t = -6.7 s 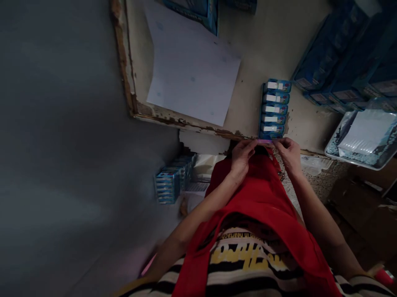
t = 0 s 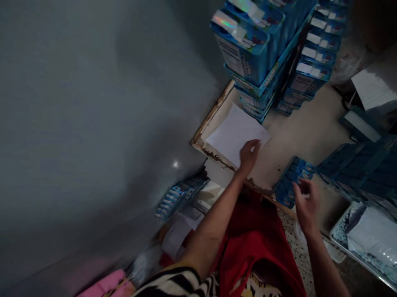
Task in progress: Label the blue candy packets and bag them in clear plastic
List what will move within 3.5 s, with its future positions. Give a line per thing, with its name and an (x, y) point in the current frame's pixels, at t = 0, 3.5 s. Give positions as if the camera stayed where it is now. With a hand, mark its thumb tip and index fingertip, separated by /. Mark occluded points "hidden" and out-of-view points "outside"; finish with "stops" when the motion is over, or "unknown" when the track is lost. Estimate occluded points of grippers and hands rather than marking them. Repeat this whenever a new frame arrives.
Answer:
holographic sheet with white backing: (236, 137) (275, 190)
left hand: (260, 144)/(260, 142) (278, 162)/(273, 149)
right hand: (295, 183)/(298, 179) (259, 226)/(259, 222)

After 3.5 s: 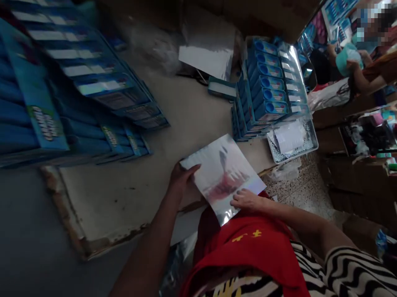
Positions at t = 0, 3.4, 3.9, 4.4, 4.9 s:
holographic sheet with white backing: (223, 177) (250, 183) (245, 172) (251, 172) (207, 200)
sheet of holographic label strips: (290, 136) (208, 153) (193, 156) (187, 161) (130, 209)
left hand: (199, 162)/(186, 156) (197, 178)/(203, 172) (184, 184)/(184, 177) (199, 180)/(192, 181) (112, 262)/(54, 283)
right hand: (236, 208)/(235, 206) (275, 171)/(275, 173) (253, 178)/(254, 178) (260, 181)/(263, 181) (228, 192)/(229, 188)

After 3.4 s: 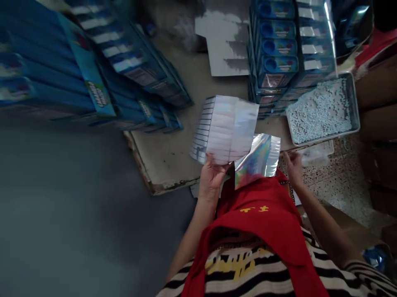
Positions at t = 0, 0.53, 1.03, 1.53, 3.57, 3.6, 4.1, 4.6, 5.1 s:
holographic sheet with white backing: (258, 160) (255, 149) (256, 149) (211, 167) (167, 156) (172, 152) (193, 143) stops
sheet of holographic label strips: (225, 130) (210, 131) (199, 135) (124, 181) (170, 179) (171, 180) (162, 183) (170, 196) (185, 197)
left hand: (207, 149)/(214, 145) (199, 153)/(200, 147) (208, 150)/(202, 151) (139, 196)/(112, 199) (193, 179)/(192, 180) (193, 179)/(192, 180) (185, 170)/(182, 167) (191, 174)/(184, 169) (188, 182)/(194, 183)
right hand: (285, 151)/(287, 153) (263, 156)/(265, 157) (266, 159)/(271, 160) (228, 163)/(232, 160) (156, 165)/(165, 163) (156, 161)/(164, 160) (186, 167)/(176, 167) (188, 169)/(174, 168) (187, 170)/(174, 169)

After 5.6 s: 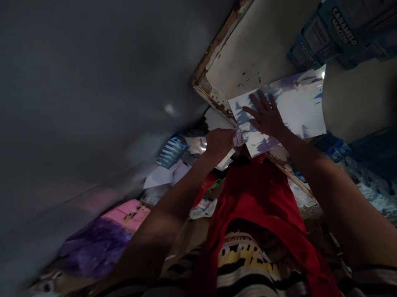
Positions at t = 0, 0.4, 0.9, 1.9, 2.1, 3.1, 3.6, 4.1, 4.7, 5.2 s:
sheet of holographic label strips: (211, 144) (211, 147) (216, 148) (216, 150) (215, 149) (192, 169) (183, 168) (187, 179) (95, 190) (131, 216)
left hand: (234, 135)/(232, 138) (234, 136)/(235, 135) (241, 137)/(234, 130) (231, 136)/(230, 135) (219, 137)/(219, 137) (173, 133)/(170, 139) unknown
right hand: (249, 123)/(243, 105) (249, 123)/(243, 105) (249, 122)/(243, 105) (249, 122)/(243, 106) (248, 122)/(244, 105) (243, 119)/(244, 99) (220, 149)/(238, 121) (209, 145)/(214, 136) (169, 182)/(175, 144) (194, 198)/(181, 197)

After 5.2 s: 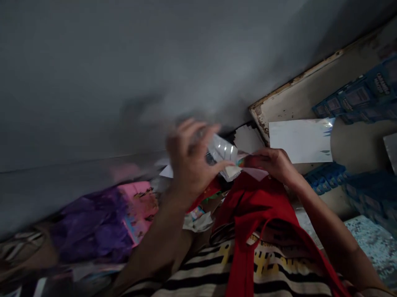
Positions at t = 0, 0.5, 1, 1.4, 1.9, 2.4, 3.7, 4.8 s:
sheet of holographic label strips: (228, 158) (287, 176) (293, 183) (295, 178) (287, 157) (303, 153) stops
small holographic label: hidden hidden hidden hidden (327, 183) (337, 184) (333, 170) (336, 170)
small holographic label: hidden hidden hidden hidden hidden hidden (328, 184) (326, 173)
left hand: (232, 158)/(216, 133) (290, 168)/(286, 167) (307, 171)/(303, 172) (298, 163)/(294, 164) (289, 139)/(288, 134) (339, 179)/(329, 176) (327, 162)/(324, 161) (329, 168)/(325, 169)
right hand: (255, 164)/(248, 160) (308, 166)/(307, 163) (304, 171)/(300, 161) (302, 176)/(298, 177) (332, 190)/(327, 192) (343, 187)/(336, 189) (345, 175)/(343, 181) (336, 178)/(341, 182)

